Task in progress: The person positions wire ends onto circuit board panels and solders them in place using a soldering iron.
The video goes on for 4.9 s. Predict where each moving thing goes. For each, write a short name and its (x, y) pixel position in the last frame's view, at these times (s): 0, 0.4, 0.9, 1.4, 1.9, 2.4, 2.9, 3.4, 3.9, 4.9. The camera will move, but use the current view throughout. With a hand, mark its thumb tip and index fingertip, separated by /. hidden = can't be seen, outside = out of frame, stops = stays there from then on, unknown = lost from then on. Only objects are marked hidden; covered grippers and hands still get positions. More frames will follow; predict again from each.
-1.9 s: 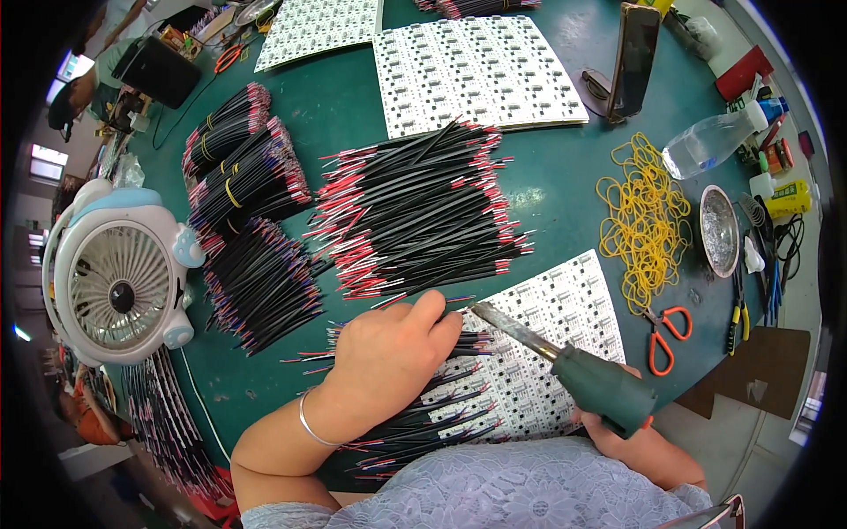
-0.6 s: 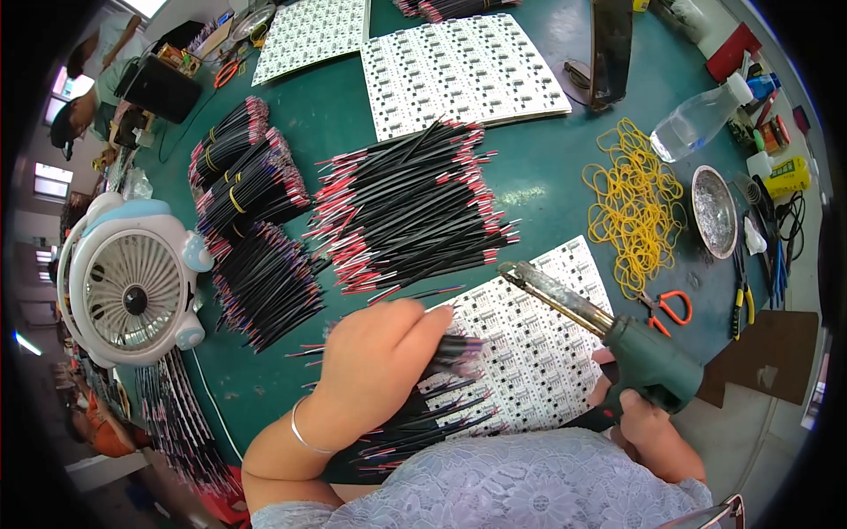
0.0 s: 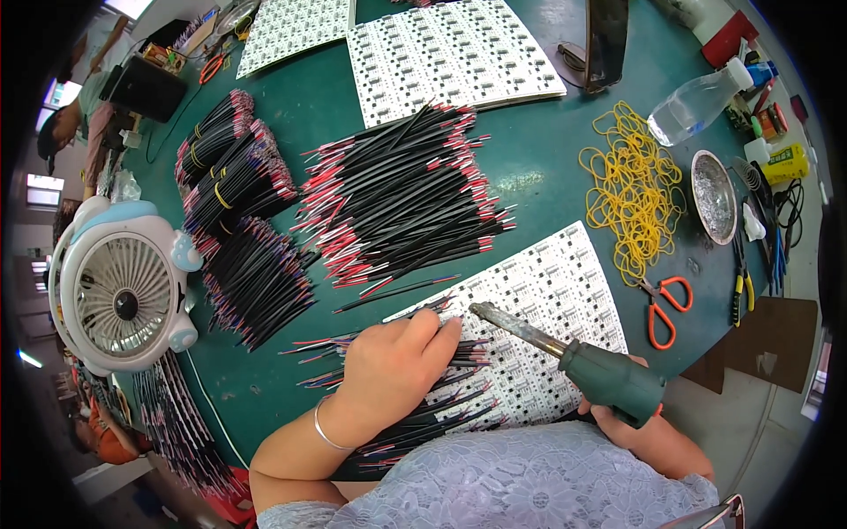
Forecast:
green soldering gun: (606, 377) (598, 375) (614, 379) (594, 385) (654, 372) (611, 396) (595, 398) (603, 400) (603, 399) (626, 406)
bunch of black wires with blue and red tips: (401, 362) (402, 361) (401, 361) (404, 361) (404, 381) (410, 378) (411, 376) (412, 376) (413, 376) (412, 394)
left hand: (435, 347)/(454, 327) (437, 344)/(454, 322) (435, 343)/(454, 323) (437, 346)/(452, 328) (433, 372)/(447, 344) (447, 366)/(459, 347) (448, 360)/(461, 343) (449, 361)/(463, 345) (452, 366)/(466, 347) (446, 382)/(455, 368)
right hand: (586, 408)/(582, 372) (580, 402)/(577, 374) (588, 404)/(586, 376) (582, 402)/(573, 382) (629, 404)/(622, 351) (590, 421)/(586, 391) (584, 413)/(576, 399) (589, 419)/(582, 400) (583, 422)/(578, 410) (589, 442)/(589, 400)

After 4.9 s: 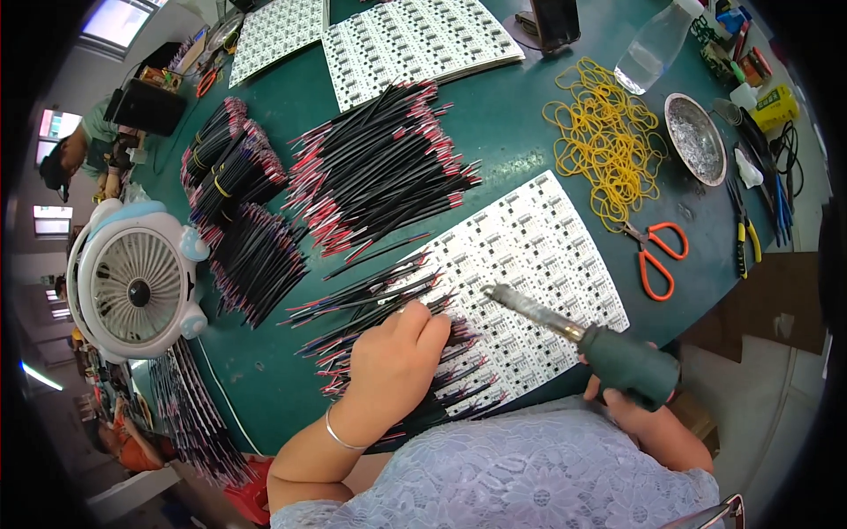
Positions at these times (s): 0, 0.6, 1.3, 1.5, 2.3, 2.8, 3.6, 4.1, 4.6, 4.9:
green soldering gun: (626, 364) (604, 369) (605, 375) (601, 377) (642, 374) (607, 387) (606, 394) (621, 395) (631, 404) (618, 410)
bunch of black wires with blue and red tips: (400, 354) (407, 356) (407, 355) (408, 355) (413, 380) (417, 376) (418, 374) (421, 377) (423, 396) (427, 394)
left hand: (434, 341)/(440, 326) (441, 339)/(456, 320) (442, 339)/(457, 320) (442, 339)/(458, 321) (451, 364)/(464, 349) (461, 356)/(468, 338) (445, 359)/(469, 339) (458, 356)/(472, 342) (458, 380)/(467, 365) (459, 375)/(475, 356)
right hand: (589, 405)/(586, 359) (583, 395)/(586, 361) (592, 388)/(580, 375) (581, 402)/(576, 375) (608, 401)/(604, 365) (589, 406)/(585, 384) (593, 407)/(587, 391) (582, 423)/(580, 394) (604, 425)/(597, 404) (591, 425)/(586, 408)

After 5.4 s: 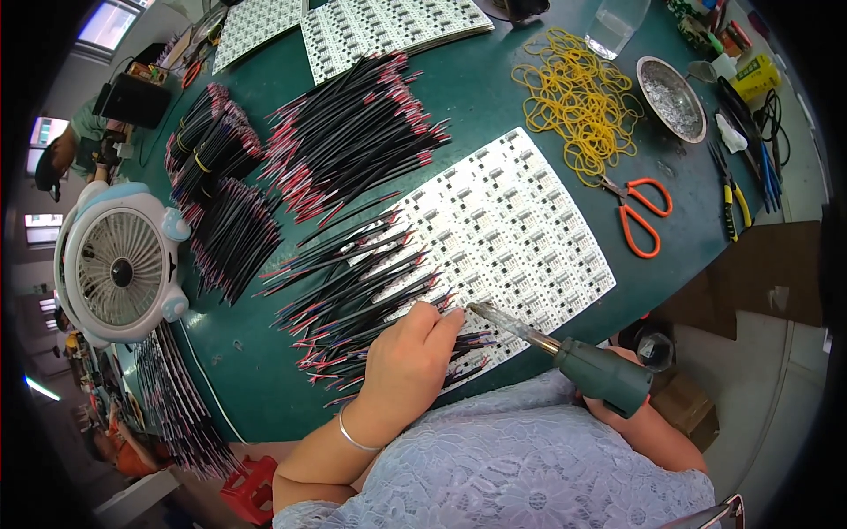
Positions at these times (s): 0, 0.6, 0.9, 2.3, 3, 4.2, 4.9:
green soldering gun: (602, 373) (610, 378) (602, 377) (607, 376) (721, 295) (614, 387) (627, 392)
bunch of black wires with blue and red tips: (409, 361) (407, 361) (408, 362) (403, 365) (406, 361) (417, 382) (421, 377)
left hand: (446, 338)/(458, 316) (446, 337)/(456, 316) (450, 339)/(456, 319) (437, 341)/(455, 320) (435, 349)/(453, 324) (449, 359)/(470, 337) (458, 357)/(469, 340)
right hand: (578, 386)/(573, 372) (581, 393)/(578, 372) (581, 398)/(577, 379) (581, 396)/(583, 367) (691, 316)/(695, 274) (586, 406)/(584, 384) (589, 400)/(587, 388)

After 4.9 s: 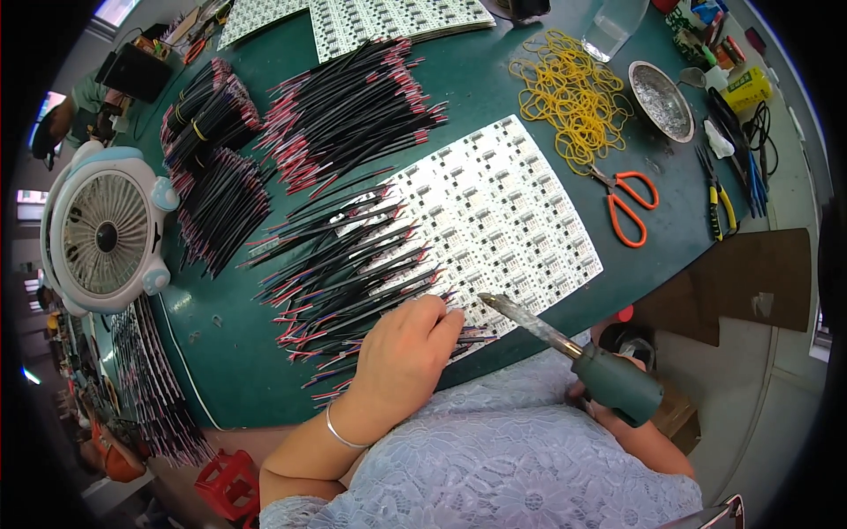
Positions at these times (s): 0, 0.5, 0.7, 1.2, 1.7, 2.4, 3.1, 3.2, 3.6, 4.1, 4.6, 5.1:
green soldering gun: (615, 380) (602, 378) (598, 381) (633, 374) (617, 391) (602, 393) (604, 396) (602, 399) (672, 277) (596, 201) (592, 183) (592, 196)
bunch of black wires with blue and red tips: (405, 357) (407, 360) (407, 359) (408, 358) (408, 377) (411, 376) (411, 378) (411, 378) (408, 380) (200, 264) hidden hidden
left hand: (444, 337)/(456, 319) (444, 339)/(458, 322) (446, 341)/(457, 323) (446, 340)/(459, 324) (445, 361)/(464, 344) (448, 359)/(468, 337) (448, 359)/(468, 342) (447, 362)/(469, 343) (442, 362)/(462, 343) (223, 255)/(212, 225) (286, 125)/(287, 108) (346, 97)/(352, 78)
right hand: (576, 388)/(573, 377) (578, 390)/(571, 377) (577, 393)/(571, 379) (609, 396)/(585, 363) (587, 410)/(584, 397) (581, 405)/(578, 391) (583, 416)/(584, 393) (582, 417)/(583, 395) (662, 317)/(627, 267) (592, 235)/(569, 199) (593, 213)/(564, 179) (592, 227)/(562, 194)

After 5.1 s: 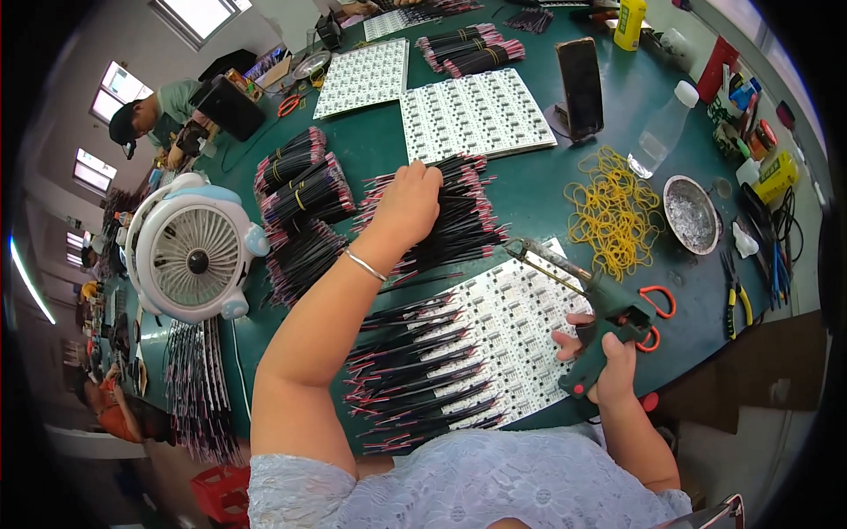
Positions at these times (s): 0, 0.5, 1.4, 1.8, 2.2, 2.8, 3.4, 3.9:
green soldering gun: (614, 305) (615, 300) (615, 305) (641, 271) (630, 307) (593, 340) (624, 324) (613, 332)
bunch of black wires with red and white tips: (417, 183) (356, 146) (296, 308) (390, 265) (432, 316) stops
left hand: (427, 196)/(434, 181) (371, 138)/(369, 129) (295, 289)/(293, 275) (389, 272)/(411, 238) (455, 317)/(471, 298) stops
right hand: (608, 333)/(592, 301) (610, 321)/(592, 298) (613, 329)/(597, 307) (642, 298)/(615, 274) (620, 338)/(603, 306) (579, 365)/(571, 346) (592, 365)/(588, 340) (589, 362)/(581, 339)

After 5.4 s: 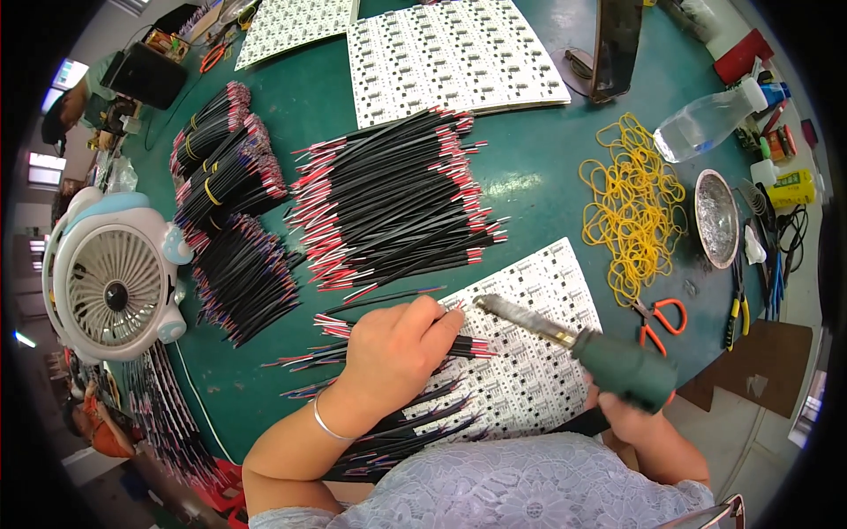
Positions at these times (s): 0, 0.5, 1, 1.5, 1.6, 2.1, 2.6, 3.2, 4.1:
green soldering gun: (622, 368) (645, 304) (644, 318) (642, 317) (645, 316) (656, 318) (649, 342) (607, 399) (602, 397)
bunch of black wires with red and white tips: (404, 339) (400, 315) (271, 268) (263, 237) (267, 233) (300, 342) (390, 391) (398, 380) (402, 381)
left hand: (440, 332)/(454, 317) (427, 309)/(454, 303) (302, 246)/(312, 226) (270, 233)/(281, 206) (281, 224)/(281, 205) (301, 315)/(289, 304) (434, 387)/(446, 367) (440, 366)/(452, 347) (436, 369)/(454, 344)
right hand: (595, 402)/(588, 370) (631, 338)/(614, 300) (630, 350)/(619, 313) (625, 345)/(616, 310) (628, 346)/(619, 308) (645, 358)/(624, 311) (627, 389)/(610, 325) (576, 429)/(581, 390) (571, 424)/(575, 398)

